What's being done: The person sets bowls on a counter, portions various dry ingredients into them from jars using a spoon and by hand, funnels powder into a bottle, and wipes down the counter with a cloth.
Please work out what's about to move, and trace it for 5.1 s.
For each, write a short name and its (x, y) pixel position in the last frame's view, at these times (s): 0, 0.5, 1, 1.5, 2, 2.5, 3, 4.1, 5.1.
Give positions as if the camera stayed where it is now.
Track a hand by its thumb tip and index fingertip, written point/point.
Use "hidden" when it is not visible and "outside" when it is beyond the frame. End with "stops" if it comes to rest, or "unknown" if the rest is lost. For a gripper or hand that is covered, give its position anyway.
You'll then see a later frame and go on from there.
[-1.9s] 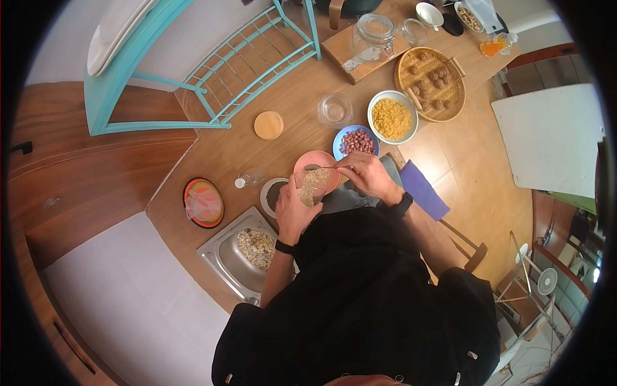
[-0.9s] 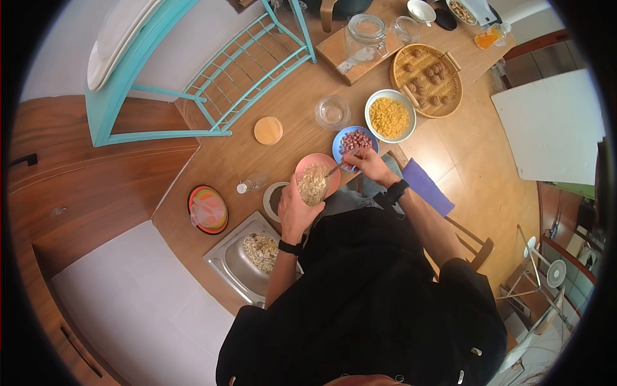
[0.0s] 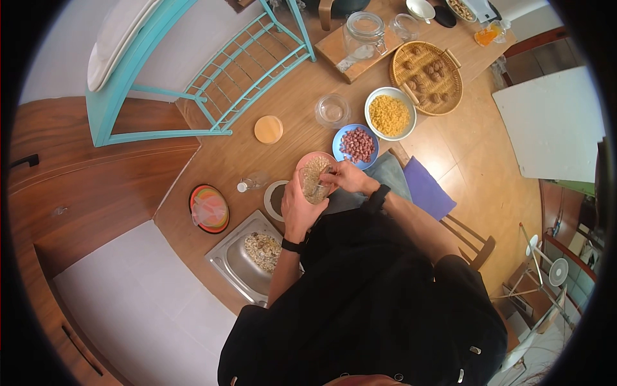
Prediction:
tall glass jar of oats: (311, 183) (309, 189) (309, 189) (309, 183) (310, 184) (310, 183) (311, 183) (305, 198) (286, 121)
metal spoon: (325, 178) (336, 161) (321, 171) (324, 180) (320, 181) (330, 167) (321, 181) (342, 162) (354, 162)
left hand: (324, 201)/(298, 170) (319, 203)/(291, 174) (319, 204)/(291, 174) (322, 202)/(295, 170) (321, 201)/(295, 170) (322, 202)/(296, 169) (322, 202)/(296, 169) (317, 213)/(288, 181) (305, 128)/(271, 118)
right hand: (323, 177)/(325, 180) (347, 149)/(346, 156) (338, 169)/(335, 165) (323, 170)/(325, 179) (325, 173)/(324, 183) (345, 152)/(341, 160) (331, 169)/(327, 178) (364, 149)/(355, 156) (382, 153)/(369, 160)

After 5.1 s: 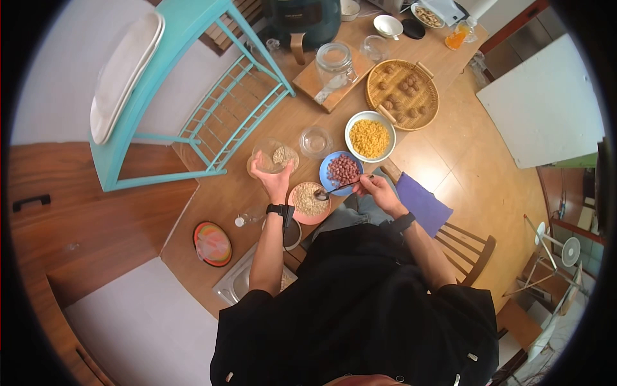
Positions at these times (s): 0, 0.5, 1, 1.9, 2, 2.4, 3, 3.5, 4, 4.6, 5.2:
metal spoon: (338, 188) (345, 175) (381, 155) (393, 152) stops
round wooden lid: (257, 166) (257, 166) (257, 166) (256, 180) (258, 187) (255, 200) (244, 158) (253, 150) (255, 149) (256, 145) (258, 150)
left hand: (291, 162)/(258, 157) (282, 162)/(242, 160) (263, 170)/(244, 153) (258, 177)/(236, 178) (259, 183)/(239, 185) (244, 208)/(232, 194) (247, 159)/(229, 152) (268, 145)/(246, 136) (275, 150)/(254, 136) stops
right hand: (363, 176)/(353, 184) (374, 164)/(361, 169) (418, 150)/(404, 152) (388, 163)/(385, 164) (378, 169)/(378, 171) (370, 173)/(369, 166) (366, 181)/(369, 181) (315, 153)/(317, 150) (286, 153)/(279, 146) (256, 172)/(247, 164) (384, 118)/(382, 112)

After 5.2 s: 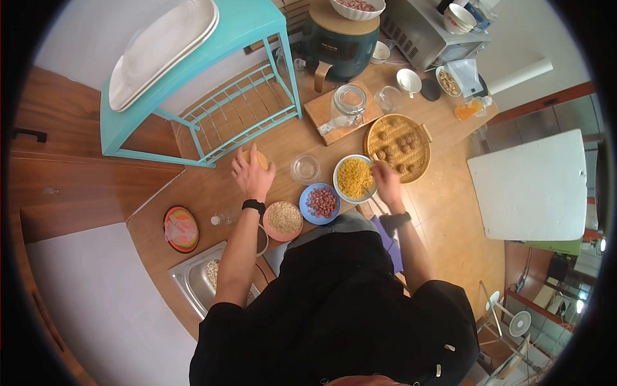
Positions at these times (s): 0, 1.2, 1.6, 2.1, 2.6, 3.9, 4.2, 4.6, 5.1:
left hand: (269, 165)/(254, 144) (284, 228)/(275, 220) (317, 237)/(308, 229) (350, 220)/(344, 209) (373, 212)/(368, 200) (416, 153)/(406, 144) (407, 151)/(399, 145) (404, 149)/(401, 144) (398, 151)/(402, 141)
right hand: (375, 170)/(375, 163) (367, 148)/(365, 145) (394, 143)/(391, 141) (418, 162)/(418, 156) (400, 175)/(399, 162) (410, 129)/(406, 126) (405, 144)/(399, 142) (411, 141)/(404, 138) (416, 151)/(410, 149)

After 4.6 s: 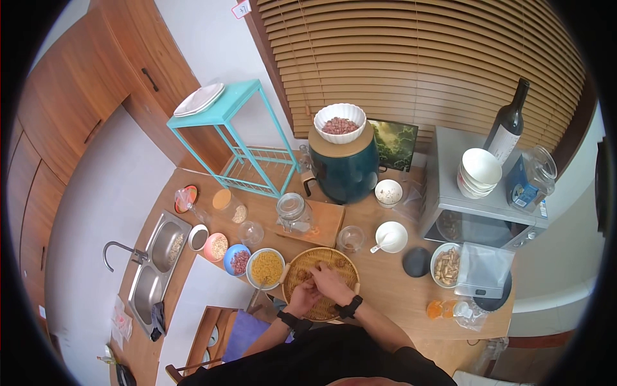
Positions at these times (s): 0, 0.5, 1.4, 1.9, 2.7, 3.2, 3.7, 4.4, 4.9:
left hand: (312, 283)/(318, 278) (303, 277)/(316, 275) (310, 282)/(315, 283) (307, 278)/(316, 279) (311, 281)/(320, 278) (308, 292)/(306, 275) (303, 293)/(304, 276) (305, 296)/(309, 286) (305, 300)/(306, 289)
right hand: (317, 278)/(314, 272) (306, 286)/(303, 280) (345, 239)/(346, 231) (314, 275)/(311, 268) (314, 282)/(312, 276) (348, 241)/(352, 234) (314, 281)/(311, 275) (357, 236)/(358, 228) (308, 293)/(307, 286)

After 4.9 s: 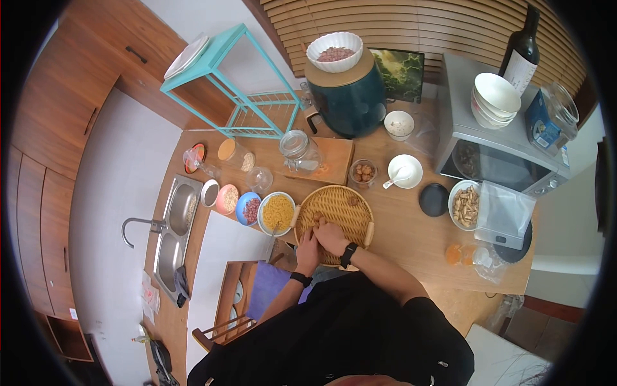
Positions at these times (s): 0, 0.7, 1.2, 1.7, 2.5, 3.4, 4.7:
left hand: (318, 244)/(318, 231) (319, 229)/(323, 225) (326, 234)/(334, 230) (329, 224)/(336, 219) (322, 230)/(324, 218) (345, 246)/(346, 240) (347, 239)/(343, 222)
right hand: (321, 236)/(320, 228) (354, 178)/(362, 173) (338, 205)/(340, 200) (331, 221)/(326, 217) (346, 196)/(349, 191) (347, 203)/(345, 201) (351, 180)/(357, 179)

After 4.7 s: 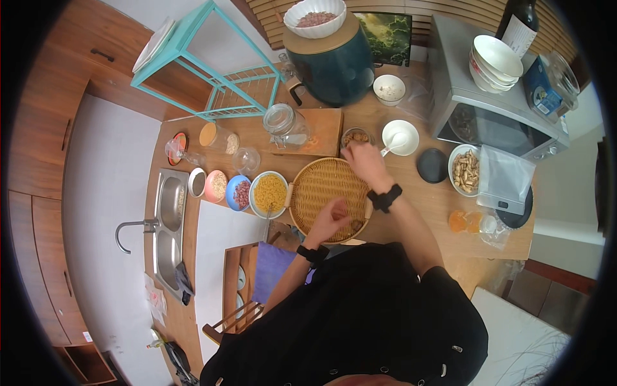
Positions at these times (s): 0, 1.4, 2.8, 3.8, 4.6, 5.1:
round woven basket tray: (331, 200) (331, 200) (329, 201) (358, 208) (339, 203) (339, 203)
small clear glass jar: (356, 142) (356, 142) (356, 142) (356, 142) (353, 134) (219, 117)
left hand: (346, 214)/(340, 196) (319, 225)/(314, 217) (301, 226)/(291, 218) (326, 237)/(320, 229) (211, 204)/(210, 198) (178, 200)/(179, 196)
right hand: (346, 151)/(352, 150) (345, 147)/(347, 134) (339, 152)/(343, 125) (391, 194)/(392, 184) (336, 140)/(338, 114) (191, 124)/(201, 97)

